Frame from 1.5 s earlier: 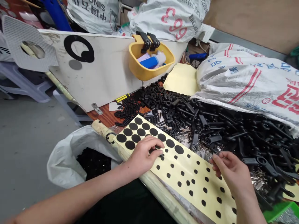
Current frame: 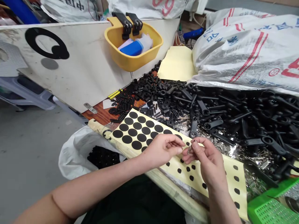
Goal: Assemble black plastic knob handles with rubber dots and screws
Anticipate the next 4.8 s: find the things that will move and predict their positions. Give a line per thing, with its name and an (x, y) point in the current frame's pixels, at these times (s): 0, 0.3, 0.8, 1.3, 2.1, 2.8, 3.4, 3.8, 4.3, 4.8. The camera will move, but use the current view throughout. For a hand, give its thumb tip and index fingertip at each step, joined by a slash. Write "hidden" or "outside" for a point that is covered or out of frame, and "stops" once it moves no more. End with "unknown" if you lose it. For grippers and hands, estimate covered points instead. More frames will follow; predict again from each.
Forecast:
round black plastic cap: hidden hidden hidden hidden (197, 150) (201, 175) (199, 178) (202, 177) (203, 180) (204, 181)
thin metal strip: (191, 148) (190, 149) (183, 147) (199, 144) (222, 162) (210, 180) (209, 183) (213, 182) (211, 187) (208, 185)
left hand: (183, 150)/(187, 148) (190, 154)/(190, 151) (173, 149)/(174, 153) (178, 129)/(176, 126) (196, 147)/(201, 141) (199, 164)/(209, 171) (203, 170)/(209, 175) (205, 176)/(212, 174) (208, 183)/(212, 175) (210, 189)/(214, 178)
right hand: (193, 142)/(191, 142) (193, 147)/(194, 147) (187, 146)/(186, 149) (205, 146)/(206, 147) (232, 169)/(235, 172) (215, 190)/(218, 188) (216, 193)/(217, 194) (220, 193)/(222, 193) (216, 193)/(217, 197) (209, 189)/(209, 192)

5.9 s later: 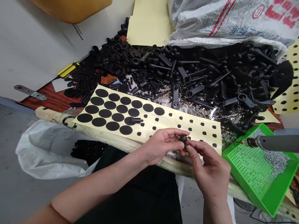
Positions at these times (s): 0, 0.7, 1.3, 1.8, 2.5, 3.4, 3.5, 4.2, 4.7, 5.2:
right hand: (189, 148)/(188, 143) (188, 145)/(187, 145) (193, 146)/(185, 146) (192, 147)/(189, 143) (186, 140)/(188, 139) (190, 142)/(189, 142) (191, 142)/(190, 142) (196, 145)/(196, 140) (188, 144)/(189, 143) (188, 145)/(188, 146)

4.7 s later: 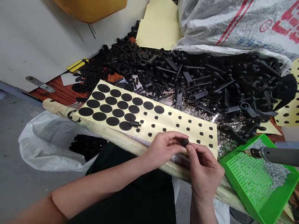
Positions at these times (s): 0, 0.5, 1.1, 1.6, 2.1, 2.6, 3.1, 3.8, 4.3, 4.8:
round black plastic cap: (185, 143) (185, 146) (186, 145) (183, 144) (183, 143) (179, 142) (180, 143) (181, 144) (178, 148) (186, 145)
thin metal strip: hidden hidden hidden hidden hidden hidden (185, 142) (178, 146) (173, 149) (179, 145)
short black plastic stem: (134, 123) (134, 123) (134, 123) (134, 123) (134, 123) (134, 123) (134, 123) (134, 123) (135, 124) (155, 129)
left hand: (187, 150)/(189, 139) (188, 154)/(192, 142) (186, 151)/(191, 142) (184, 150)/(189, 140) (185, 148)/(187, 139) (183, 148)/(184, 139) (183, 146)/(184, 138) (184, 151)/(185, 141) (136, 127)/(143, 117) (151, 132)/(153, 127)
right hand: (188, 148)/(189, 147) (189, 149)/(189, 150) (188, 151)/(189, 152) (186, 148)/(186, 152) (185, 149)/(187, 151) (183, 147)/(186, 147) (189, 147)/(187, 143) (187, 147)/(187, 146) (182, 147)/(182, 147) (190, 147)/(189, 146)

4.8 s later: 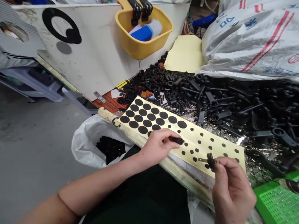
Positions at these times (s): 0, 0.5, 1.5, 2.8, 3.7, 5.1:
round black plastic cap: (211, 161) (217, 157) (200, 154) (201, 158) (201, 160) (200, 161)
thin metal strip: (203, 160) (209, 156) hidden hidden hidden (204, 164)
short black plastic stem: (177, 141) (195, 150) (193, 153) (194, 156) stops
left hand: (176, 143)/(178, 139) (201, 158)/(196, 149) (196, 158)/(195, 153) (194, 159)/(198, 159) (192, 161)/(195, 161) (194, 161)/(194, 159)
right hand: (215, 163)/(214, 163) (223, 162)/(221, 160) (204, 155)/(202, 157) (199, 163)/(203, 152) (197, 163)/(200, 159) (199, 169)/(203, 155)

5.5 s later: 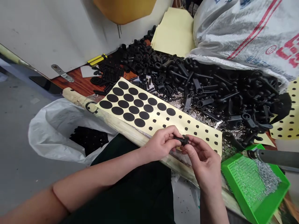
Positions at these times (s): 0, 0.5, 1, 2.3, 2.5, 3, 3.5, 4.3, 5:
black plastic lever handle: (187, 105) (187, 105) (187, 105) (195, 149) (192, 149) (189, 146) (188, 150) (190, 142) (191, 145)
round black plastic cap: (185, 141) (189, 137) (216, 137) (206, 141) (201, 140) (199, 136) (199, 139) (200, 140) (201, 146)
short black plastic stem: (180, 140) (181, 137) (208, 135) (201, 139) (197, 138) hidden hidden hidden hidden
left hand: (180, 142)/(180, 142) (183, 140)/(182, 137) (204, 126)/(206, 119) (204, 140)/(200, 135) (199, 140)/(203, 134) (202, 132)/(197, 133) (200, 145)/(196, 131) (197, 144)/(198, 130) (203, 151)/(205, 140)
right hand: (187, 145)/(189, 138) (193, 139)/(191, 140) (219, 138)/(216, 138) (209, 145)/(212, 145) (203, 144)/(205, 144) (200, 142)/(202, 141) (201, 145)/(203, 143) (203, 146)/(205, 143) (207, 156)/(208, 151)

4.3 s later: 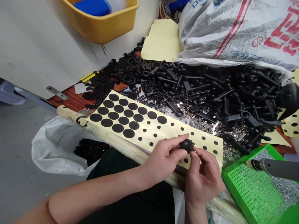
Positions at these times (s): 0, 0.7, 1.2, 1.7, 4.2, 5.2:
black plastic lever handle: (180, 149) (178, 154) (186, 169) (187, 165) (184, 168) (188, 170)
round black plastic cap: (190, 146) (188, 154) (192, 172) (193, 168) (194, 157) (196, 156)
gray electric screwdriver: (282, 169) (282, 169) (282, 169) (282, 169) outside outside
left hand: (185, 152)/(189, 135) (188, 160)/(193, 146) (189, 176)/(205, 162) (194, 166)/(206, 161) (199, 159)/(196, 160) (203, 159)/(198, 153)
right hand: (193, 153)/(194, 150) (195, 166)/(196, 159) (196, 175)/(202, 165) (195, 175)/(202, 167) outside outside

